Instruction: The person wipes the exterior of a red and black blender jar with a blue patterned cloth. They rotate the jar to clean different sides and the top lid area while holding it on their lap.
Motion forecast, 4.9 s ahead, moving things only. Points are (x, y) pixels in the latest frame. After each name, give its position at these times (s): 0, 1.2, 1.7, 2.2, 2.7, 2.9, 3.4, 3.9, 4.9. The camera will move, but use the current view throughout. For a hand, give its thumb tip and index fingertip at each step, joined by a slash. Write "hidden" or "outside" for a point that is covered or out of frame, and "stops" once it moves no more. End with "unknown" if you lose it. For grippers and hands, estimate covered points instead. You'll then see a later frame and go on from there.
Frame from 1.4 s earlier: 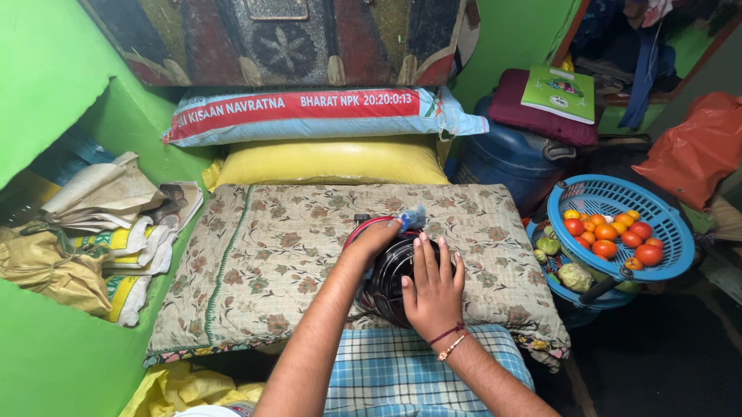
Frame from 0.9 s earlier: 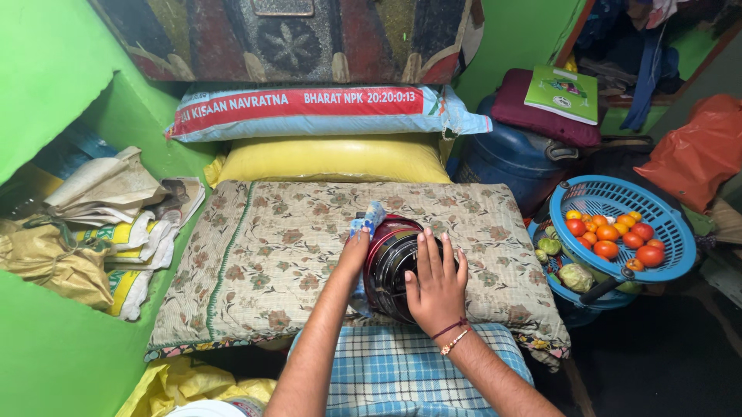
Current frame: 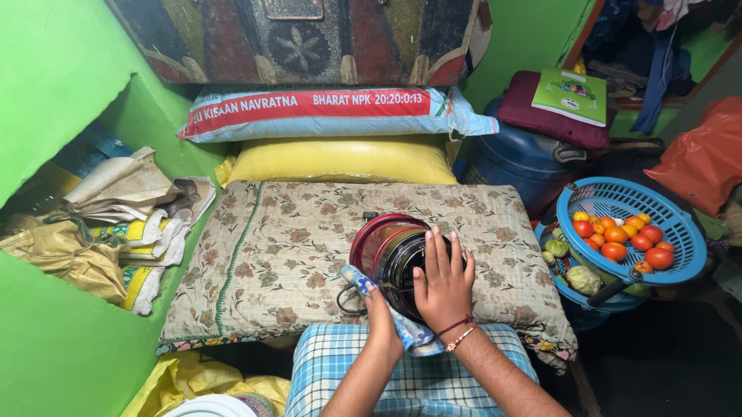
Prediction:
blue patterned cloth: (392, 310) (421, 234) (418, 227) (397, 231) (377, 259) (382, 244) (419, 224) (394, 220) (384, 310)
left hand: (370, 285)/(380, 278) (424, 257)/(422, 237) (416, 230)/(420, 224) (402, 240)/(400, 226) (388, 279)/(376, 263) (386, 264)/(385, 251) (420, 230)/(416, 223) (391, 220)/(397, 223) (365, 278)/(383, 275)

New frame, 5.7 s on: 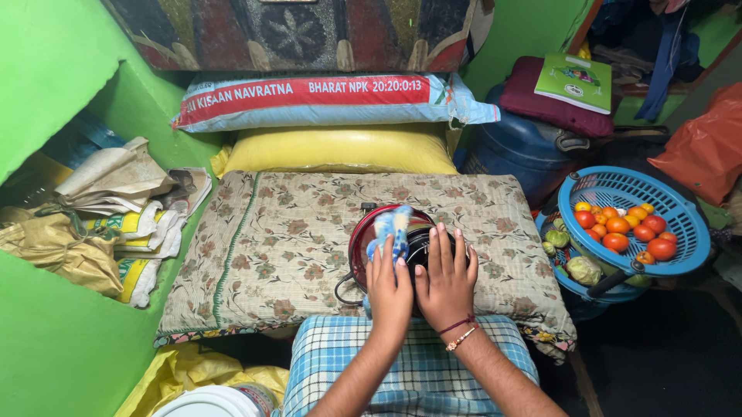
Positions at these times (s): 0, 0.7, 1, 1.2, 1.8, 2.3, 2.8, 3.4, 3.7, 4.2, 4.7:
blue patterned cloth: (390, 239) (383, 235) (412, 229) (422, 223) (394, 217) (367, 240) (371, 284) (391, 302) (379, 248) stops
left hand: (401, 262)/(391, 236) (389, 249)/(384, 237) (415, 246)/(412, 230) (421, 234)/(420, 222) (398, 217)/(394, 213) (367, 231)/(372, 230) (359, 260)/(372, 259) (376, 282)/(370, 275) (395, 270)/(378, 247) (386, 260)/(379, 247) (391, 268)/(377, 249)

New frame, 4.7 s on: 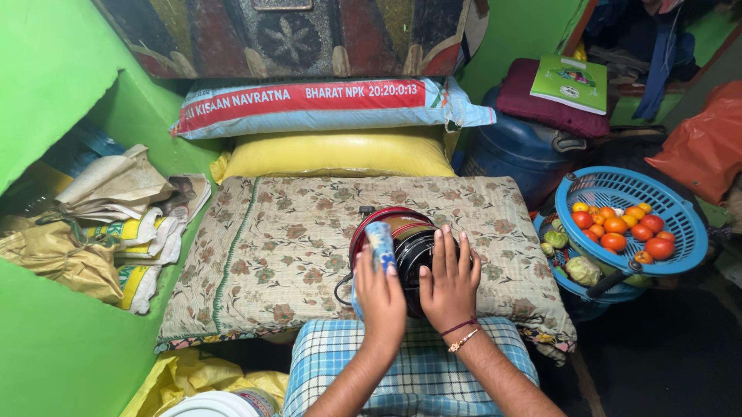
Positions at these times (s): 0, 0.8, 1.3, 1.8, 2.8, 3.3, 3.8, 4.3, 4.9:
blue patterned cloth: (379, 251) (421, 220) (383, 227) (369, 278) (393, 282) (401, 247) (398, 257) (405, 260) (412, 257)
left hand: (390, 270)/(376, 251) (418, 223)/(420, 220) (385, 224)/(387, 218) (363, 254)/(364, 247) (398, 293)/(388, 260) (402, 271)/(403, 241) (447, 265)/(432, 235) (439, 292)/(451, 242) (432, 295)/(441, 257)
right hand: (424, 267)/(440, 232) (424, 268)/(440, 234) (426, 270)/(441, 235) (424, 267)/(438, 233) (425, 271)/(441, 236) (430, 273)/(435, 239) (449, 263)/(437, 241) (427, 272)/(432, 250) (454, 254)/(439, 243)

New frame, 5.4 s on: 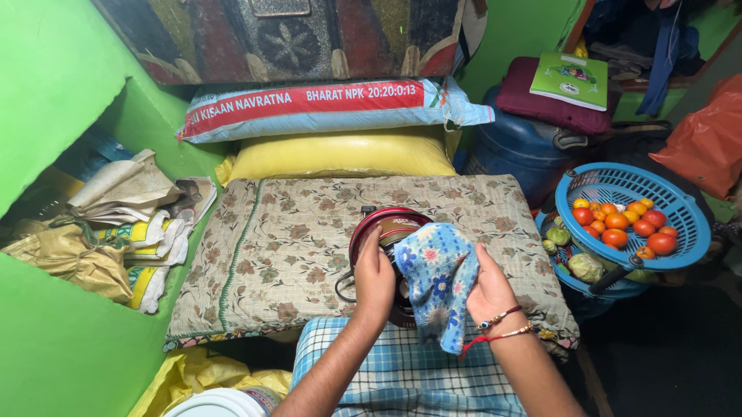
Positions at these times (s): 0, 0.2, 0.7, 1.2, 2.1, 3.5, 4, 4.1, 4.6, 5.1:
blue patterned cloth: (438, 278) (441, 282) (442, 289) (496, 262) (418, 251) (403, 230) (432, 232) (433, 233) (395, 231) (406, 218)
left hand: (379, 249)/(378, 226) (388, 243)/(387, 221) (391, 234)/(379, 214) (411, 246)/(402, 227) (391, 241)/(380, 221) stops
right hand: (479, 242)/(454, 243) (485, 246)/(457, 244) (483, 256)/(457, 254) (551, 234)/(519, 219) (429, 256)/(427, 245) (414, 230)/(403, 228) (442, 232)/(435, 233) (441, 234)/(434, 234) (405, 237)/(398, 232) (417, 218)/(411, 220)

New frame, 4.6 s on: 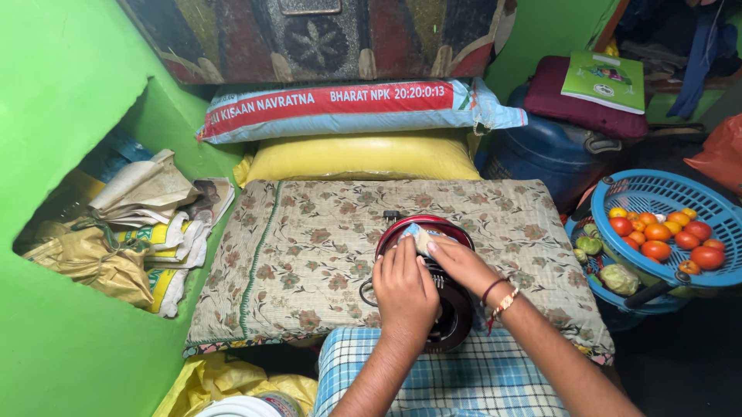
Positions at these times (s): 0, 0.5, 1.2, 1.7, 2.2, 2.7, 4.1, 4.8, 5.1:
blue patterned cloth: (420, 240) (428, 224) (471, 258) (484, 280) (477, 276) (480, 289) (475, 266) (496, 272) (472, 269)
right hand: (431, 247)/(423, 240) (440, 225)/(433, 225) (477, 256)/(468, 255) (483, 278)/(475, 274) (480, 288)/(478, 284) (478, 287)/(471, 282) (475, 266)/(478, 268) (500, 278)/(493, 274) (480, 277)/(480, 275)

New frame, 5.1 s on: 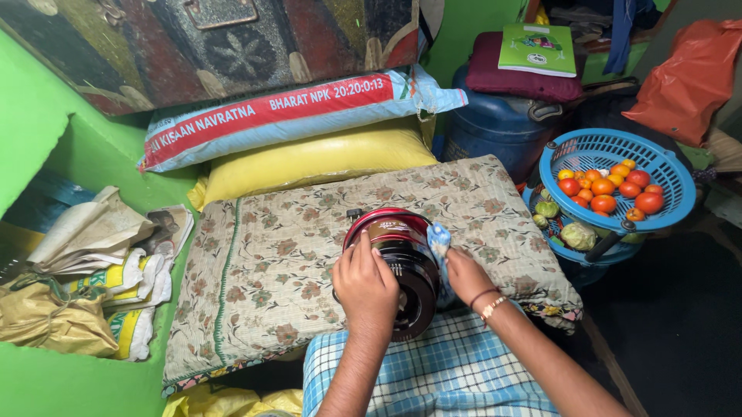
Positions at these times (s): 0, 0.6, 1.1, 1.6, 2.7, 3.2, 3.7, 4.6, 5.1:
blue patterned cloth: (439, 253) (421, 243) (386, 254) (403, 259) (402, 245) (417, 240) (368, 241) (418, 250) (374, 247)
left hand: (375, 252)/(365, 233) (373, 257)/(363, 237) (373, 261)/(360, 241) (370, 257)/(359, 236) (375, 263)/(362, 240) (376, 266)/(361, 241) stops
right hand: (448, 259)/(447, 257) (431, 267)/(422, 250) (395, 280)/(388, 254) (408, 284)/(408, 261) (407, 259)/(404, 256) (421, 247)/(413, 242) (380, 251)/(376, 247) (423, 249)/(410, 243) (381, 247)/(374, 243)

